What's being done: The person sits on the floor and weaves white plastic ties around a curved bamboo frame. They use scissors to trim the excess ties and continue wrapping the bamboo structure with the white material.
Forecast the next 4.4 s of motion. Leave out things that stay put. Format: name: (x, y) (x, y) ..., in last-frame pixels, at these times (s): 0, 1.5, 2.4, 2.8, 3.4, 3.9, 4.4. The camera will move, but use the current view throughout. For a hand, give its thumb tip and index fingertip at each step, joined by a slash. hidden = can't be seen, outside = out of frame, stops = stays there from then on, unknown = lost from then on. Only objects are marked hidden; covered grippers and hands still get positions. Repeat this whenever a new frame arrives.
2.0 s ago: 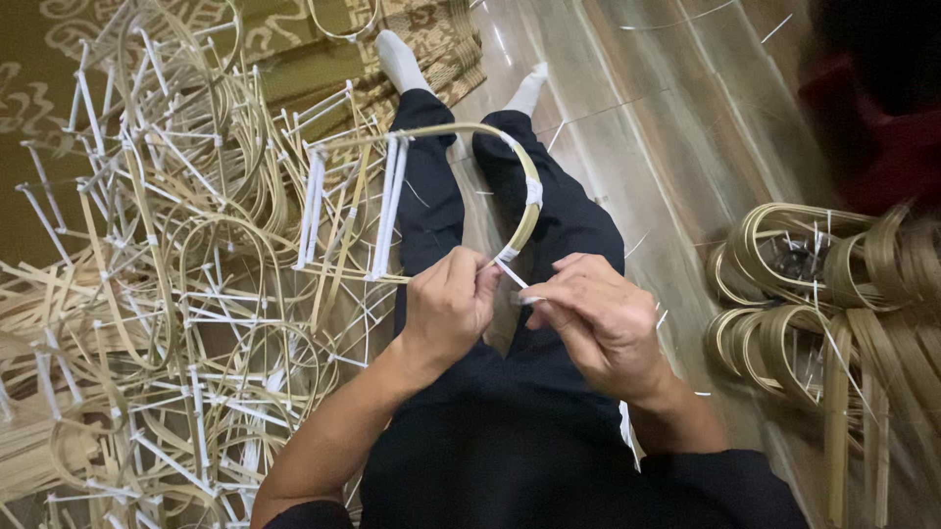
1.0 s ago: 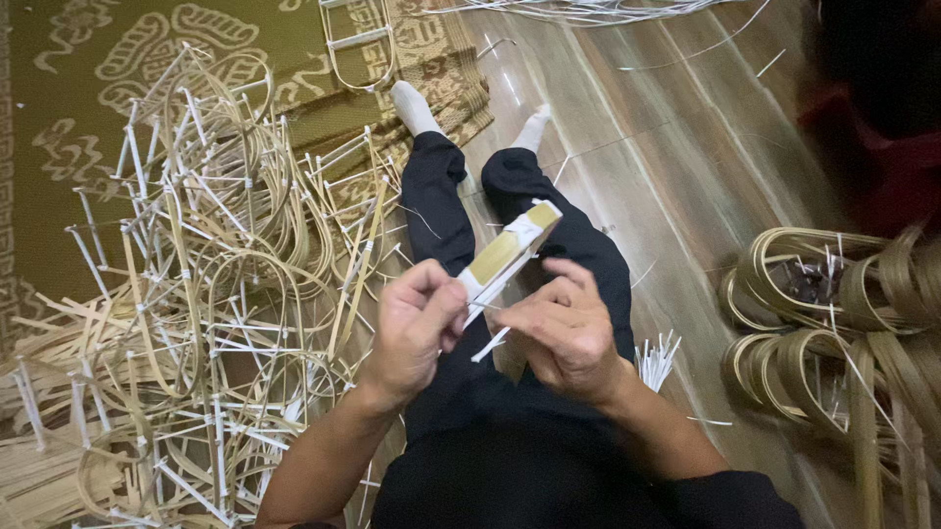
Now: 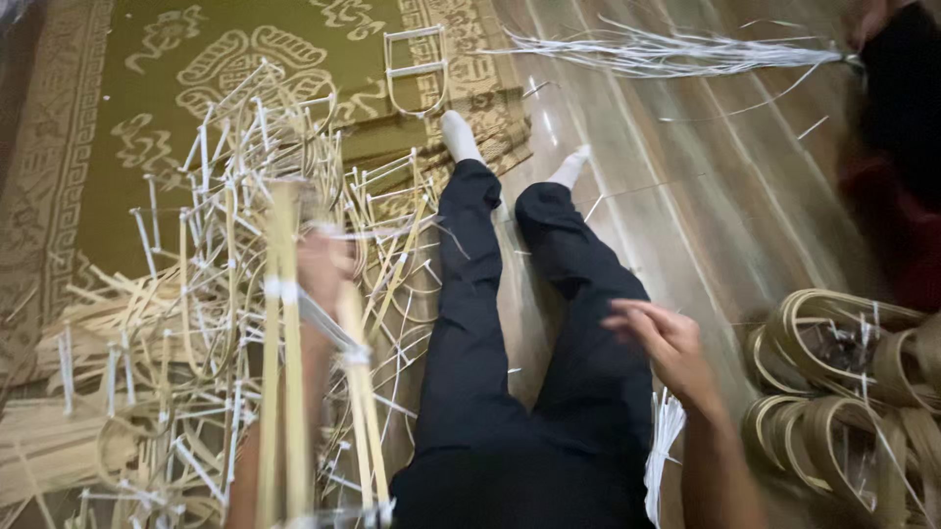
U-shaped bamboo frame with white crossbars: (301, 331) (442, 398) (439, 411) (437, 410) (435, 409) (434, 408) (446, 410)
white plastic tie: (360, 234) (531, 351) (505, 328) (508, 323) (511, 324) (514, 319) (509, 327)
left hand: (333, 230)/(347, 232) (525, 354)/(532, 340) (497, 346)/(494, 340) (507, 337)/(504, 331) (510, 336)/(511, 329) (512, 323)/(509, 325) (508, 302)/(510, 292)
right hand: (634, 312)/(617, 305) (524, 318)/(509, 312) (516, 328)/(507, 319) (520, 324)/(507, 311) (519, 327)/(505, 312) (517, 322)/(503, 307) (519, 325)/(507, 303)

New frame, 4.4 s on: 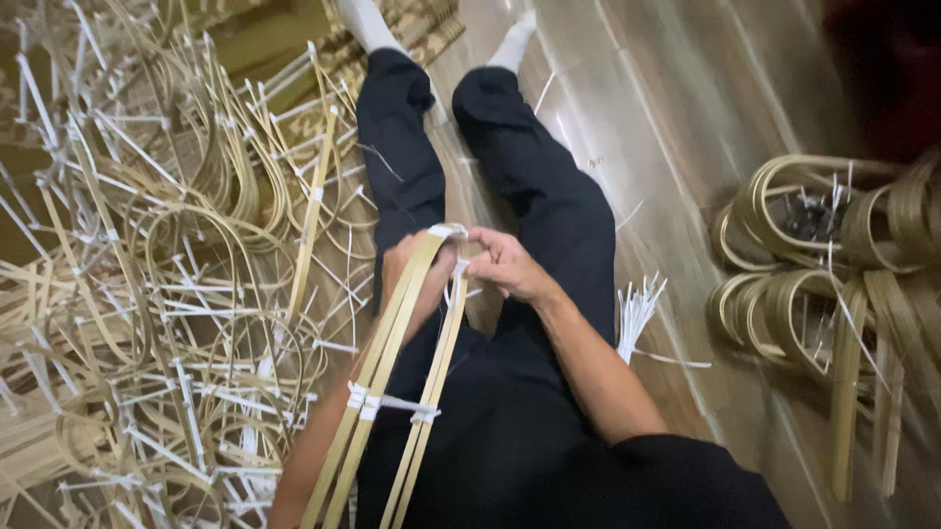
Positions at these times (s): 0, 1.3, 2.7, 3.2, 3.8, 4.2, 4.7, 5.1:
U-shaped bamboo frame with white crossbars: (397, 375) (404, 373) hidden (350, 199) (375, 196) (422, 194) (428, 263) (419, 264)
white plastic tie: (457, 273) (450, 275) hidden (375, 154) (432, 158) (490, 192) (537, 176) (562, 198)
dark metal scissors: hidden hidden hidden hidden (677, 251) (534, 287) (476, 253) (469, 272)
left hand: (450, 248)/(452, 235) (448, 273)/(442, 260) unknown
right hand: (470, 267)/(456, 242) (460, 268)/(447, 236) (600, 341)/(604, 346) (583, 352)/(590, 358) (633, 265)/(655, 280) (493, 257)/(490, 237) (480, 280)/(491, 249) (499, 279)/(499, 252)

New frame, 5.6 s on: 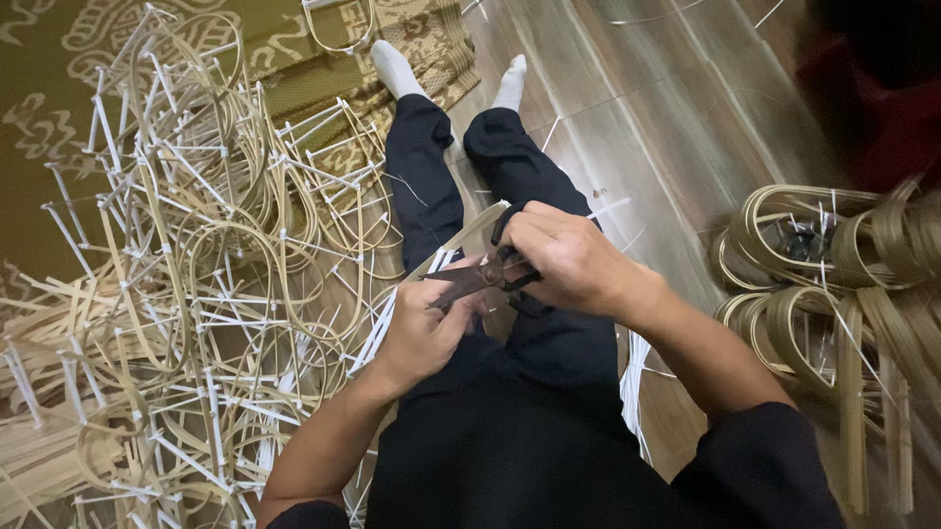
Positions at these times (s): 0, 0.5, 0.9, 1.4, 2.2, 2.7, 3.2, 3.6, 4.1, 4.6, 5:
U-shaped bamboo frame with white crossbars: (435, 267) (425, 273) (431, 265) (431, 269) (434, 260) (421, 261) (402, 231) (428, 238) (404, 242) (435, 247) (431, 232)
white plastic tie: (600, 213) (599, 227) (489, 265) (491, 244) (447, 246) (459, 256) (502, 290) (464, 301) (505, 291) (477, 315) (466, 294)
dark metal scissors: (487, 273) (493, 271) (540, 255) (656, 295) hidden hidden hidden hidden hidden hidden hidden
left hand: (469, 290)/(487, 285) (480, 294)/(491, 292) (473, 289)/(480, 273) (467, 299)/(480, 277) (433, 301)/(443, 284) (419, 306)/(428, 303) (387, 283)/(403, 291) (446, 300)/(444, 274) (436, 302)/(432, 286) (465, 310)/(458, 294) (420, 282)/(433, 290)
right hand: (511, 275)/(517, 253) (524, 288)/(517, 255) (500, 260)/(527, 246) (649, 289)/(649, 300) (605, 234)/(602, 219) (471, 271)/(467, 259) (530, 287)/(522, 277) (487, 308)/(471, 295) (536, 298)/(518, 274) (486, 309)/(472, 278) (478, 305)/(479, 312)

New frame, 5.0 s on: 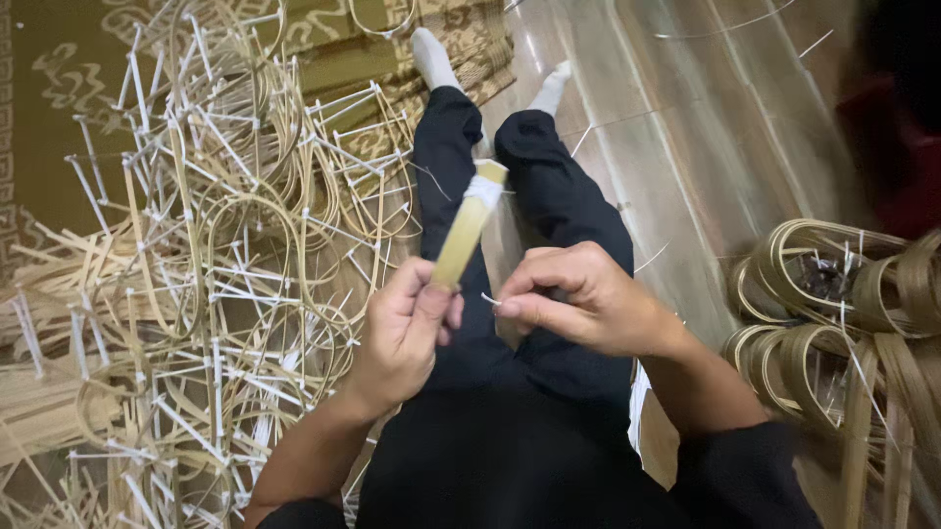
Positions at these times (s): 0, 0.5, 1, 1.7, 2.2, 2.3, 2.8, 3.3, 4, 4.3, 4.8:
U-shaped bamboo frame with white crossbars: (463, 235) (486, 256) (483, 261) (487, 271) (575, 331) (577, 344) (522, 252) (505, 252) (526, 240) (504, 224) (515, 240)
white plastic tie: (494, 301) (491, 295) (478, 310) (473, 314) (490, 276) (490, 293) (454, 249) (502, 291) (506, 345) (510, 320) (515, 293)
left hand: (447, 284)/(459, 293) (465, 298)/(473, 310) (467, 304)/(476, 322) (447, 307)/(457, 327) (527, 338)/(533, 367) (527, 342)/(537, 368) (489, 281)/(509, 286) (538, 308)/(540, 301) (488, 258)/(489, 276) (476, 236)/(474, 250) (483, 261)/(476, 273)
right hand: (506, 313)/(504, 321) (497, 292)/(503, 310) (487, 313)/(493, 329) (495, 317)/(494, 322) (486, 272)/(480, 259) (484, 284)/(482, 268) (529, 307)/(523, 274) (524, 306)/(501, 280) (518, 299)/(505, 279) (528, 314)/(510, 295) (545, 331)/(552, 275)

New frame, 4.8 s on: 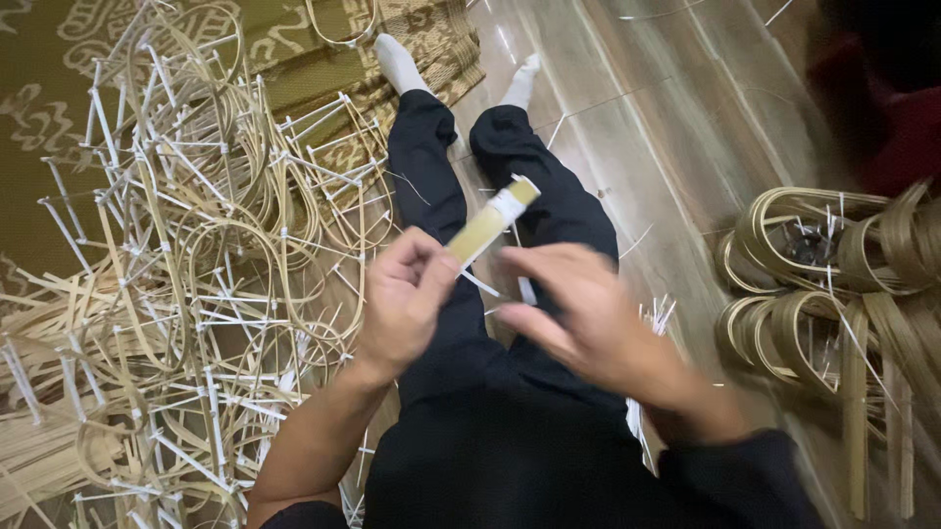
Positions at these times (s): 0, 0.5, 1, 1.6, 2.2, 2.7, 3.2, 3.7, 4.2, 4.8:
U-shaped bamboo frame with white crossbars: (479, 232) (521, 261) (530, 266) (448, 228) (462, 211) (332, 186) (481, 232) (545, 271) (440, 209) (471, 224)
white plastic tie: (485, 287) (483, 278) (474, 265) (434, 290) (460, 281) (398, 195) (481, 287) (477, 255) (446, 309) (457, 260)
left hand: (449, 257)/(444, 270) (470, 294)/(479, 299) (487, 295)/(499, 305) (510, 307)/(505, 299) (466, 269)/(465, 272) (292, 197)/(310, 227) (467, 281)/(461, 292) (491, 294)/(508, 307) (495, 266)/(490, 266) (424, 236)/(422, 266)
right hand: (515, 322)/(517, 265) (488, 260)/(473, 261) (466, 275)/(460, 250) (464, 293)/(454, 275) (499, 289)/(496, 276) (574, 321)/(570, 290) (498, 298)/(493, 297) (461, 249)/(465, 235) (485, 297)/(481, 285) (485, 289)/(481, 280)

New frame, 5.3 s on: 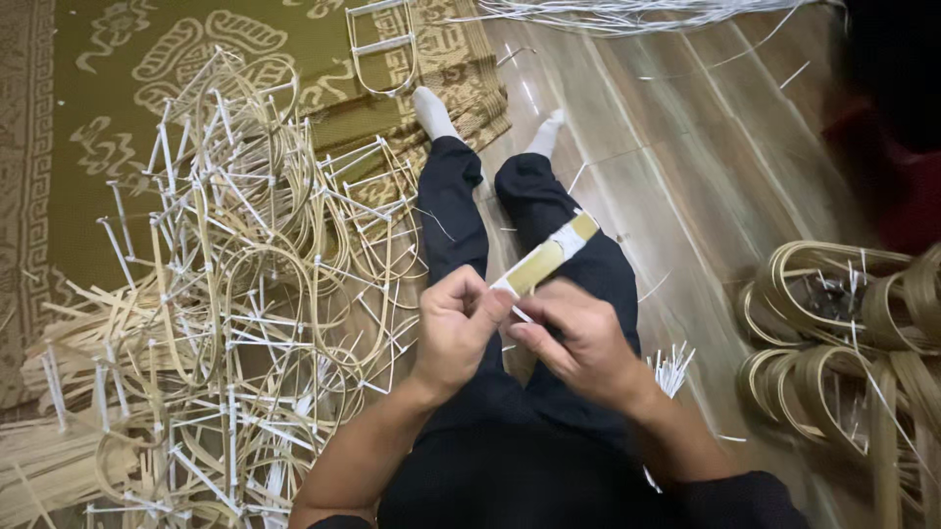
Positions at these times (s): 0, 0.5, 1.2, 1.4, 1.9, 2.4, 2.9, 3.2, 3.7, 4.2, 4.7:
U-shaped bamboo frame with white crossbars: (535, 264) (582, 327) (461, 242) (437, 238) (480, 239) (415, 222) (491, 247) (485, 278) (434, 277) (346, 344) (444, 371)
white plastic tie: (519, 312) (521, 308) (469, 333) (524, 303) (512, 310) (511, 322) (507, 310) (470, 306) (433, 261) (413, 237) (536, 318)
left hand: (502, 292)/(490, 310) (533, 344)/(550, 358) (522, 307)/(520, 302) (490, 272)/(493, 267) (488, 295)/(480, 296) (484, 277)/(474, 282) (467, 301)/(464, 303) (453, 293)/(447, 296) (350, 222)/(346, 222) (408, 243)/(414, 248) (507, 284)/(510, 263)
right hand: (525, 326)/(523, 302) (509, 272)/(501, 265) (503, 318)/(489, 299) (530, 336)/(517, 320) (528, 313)/(515, 293) (518, 376)/(498, 352) (519, 342)/(506, 320) (494, 336)/(479, 321) (507, 333)/(499, 322) (541, 265)/(529, 248) (513, 291)/(495, 282)

